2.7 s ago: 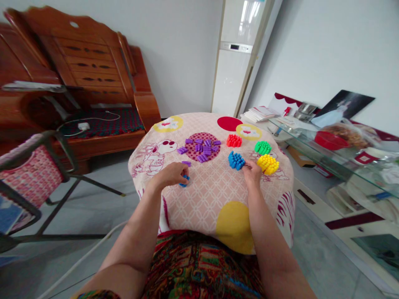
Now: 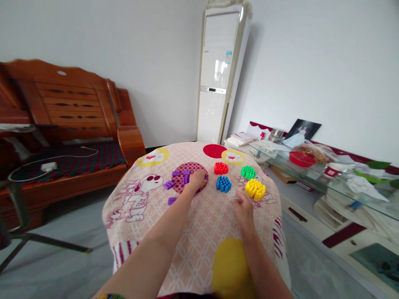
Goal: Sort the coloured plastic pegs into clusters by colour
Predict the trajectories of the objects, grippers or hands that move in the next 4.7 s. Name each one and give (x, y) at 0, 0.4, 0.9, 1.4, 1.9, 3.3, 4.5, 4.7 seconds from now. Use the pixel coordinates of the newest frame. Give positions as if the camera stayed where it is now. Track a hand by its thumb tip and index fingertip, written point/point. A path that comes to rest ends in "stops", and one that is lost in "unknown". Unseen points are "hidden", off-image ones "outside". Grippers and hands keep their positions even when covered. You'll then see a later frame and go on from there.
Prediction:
purple plastic peg: hidden hidden hidden (222, 194) (227, 198) (238, 198) stops
left hand: (205, 181)/(206, 177) (201, 176)/(202, 173) (195, 184)/(196, 184) (222, 192)/(224, 189) (223, 193)/(226, 192) (197, 199)/(202, 188) (231, 208)/(233, 200) (232, 207)/(233, 201)
right hand: (235, 201)/(234, 193) (235, 202)/(233, 195) (234, 202)/(232, 197) (227, 204)/(226, 191) (228, 201)/(227, 199) (235, 199)/(240, 201) (244, 197)/(241, 203) (244, 197)/(241, 203)

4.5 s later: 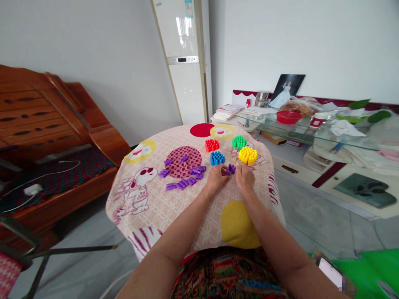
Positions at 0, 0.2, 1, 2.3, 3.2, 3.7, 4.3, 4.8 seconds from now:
left hand: (228, 178)/(228, 171) (229, 176)/(228, 172) (232, 176)/(230, 165) (227, 174)/(226, 169) (206, 167)/(204, 166) (231, 176)/(233, 172) (232, 173)/(230, 168) (201, 175)/(201, 175)

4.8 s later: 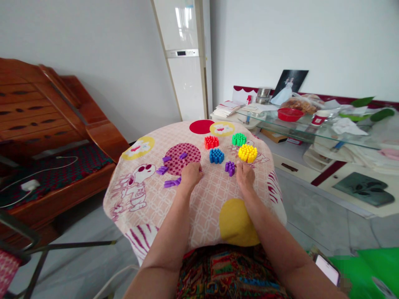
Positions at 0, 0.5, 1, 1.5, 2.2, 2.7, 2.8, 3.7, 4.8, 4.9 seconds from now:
left hand: (200, 173)/(200, 172) (212, 173)/(215, 168) (226, 174)/(229, 168) (215, 168)/(218, 162) (215, 165)/(213, 160) (220, 176)/(224, 168) (220, 175)/(223, 170) (204, 168)/(202, 162) (224, 177)/(221, 167) (225, 177)/(223, 166)

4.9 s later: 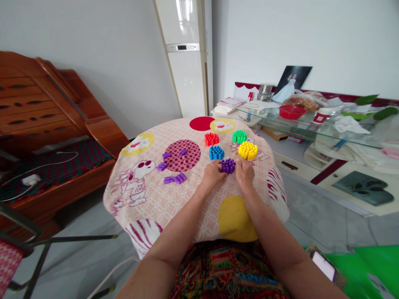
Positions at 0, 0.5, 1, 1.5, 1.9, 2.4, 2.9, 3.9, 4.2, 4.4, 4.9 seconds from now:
purple plastic peg: (162, 166) (162, 166) (162, 166) (162, 166) (162, 166) (162, 166) (210, 162) (218, 167) hidden hidden hidden
purple plastic peg: (183, 152) (183, 152) (183, 152) (183, 152) (183, 152) (183, 152) (183, 152) (183, 152) (185, 155) (188, 155) (215, 169)
left hand: (224, 174)/(222, 163) (189, 175)/(187, 170) (211, 170)/(213, 168) (215, 163)/(218, 164) (217, 162)/(220, 162) (164, 165)/(162, 163) (212, 165)/(213, 159) (201, 159)/(199, 149) (187, 157)/(188, 151) (187, 158)/(189, 155) (213, 171)/(218, 169)

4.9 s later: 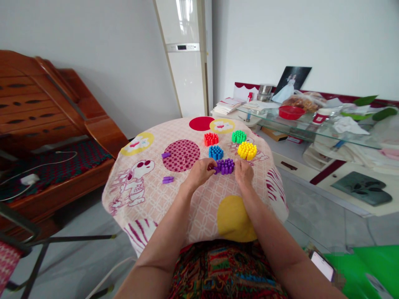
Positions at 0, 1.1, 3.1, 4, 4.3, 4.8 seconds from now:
purple plastic peg: (168, 179) (168, 179) (170, 179) (220, 173) hidden hidden
left hand: (212, 171)/(217, 169) (171, 159)/(173, 159) (172, 181)/(172, 179) (221, 177)/(222, 174) (211, 176)/(209, 179) (206, 176)/(208, 177)

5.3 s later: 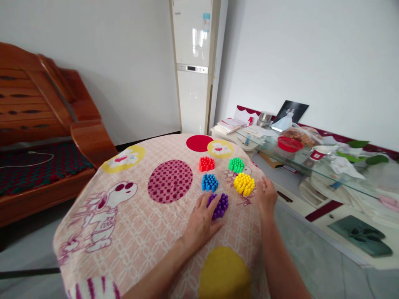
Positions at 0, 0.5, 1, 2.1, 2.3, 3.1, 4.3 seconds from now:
cluster of purple pegs: (218, 205) (201, 199) (191, 207) (191, 207) (191, 207) hidden hidden
cluster of blue pegs: (209, 183) (197, 176) (176, 181) (171, 196) (171, 196) (171, 196) hidden
cluster of yellow pegs: (244, 184) (212, 185) (185, 192) (189, 204) (191, 205) (183, 201) hidden
cluster of red pegs: (206, 164) (206, 164) (203, 166) (202, 194) (210, 196) hidden hidden
cluster of green pegs: (236, 165) (236, 165) (236, 165) (236, 166) (231, 169) (204, 181) (204, 181)
left hand: (219, 222)/(221, 197) (194, 185)/(192, 173) (170, 170)/(165, 165) (202, 181)/(205, 170) (210, 193)/(216, 179) (210, 222)/(219, 205) (166, 159)/(166, 154)
right hand: (259, 182)/(260, 178) (208, 178)/(208, 171) (201, 156)/(200, 156) (238, 156)/(242, 154) (229, 161)/(231, 159) (223, 178)/(223, 174) (200, 167)/(200, 164)

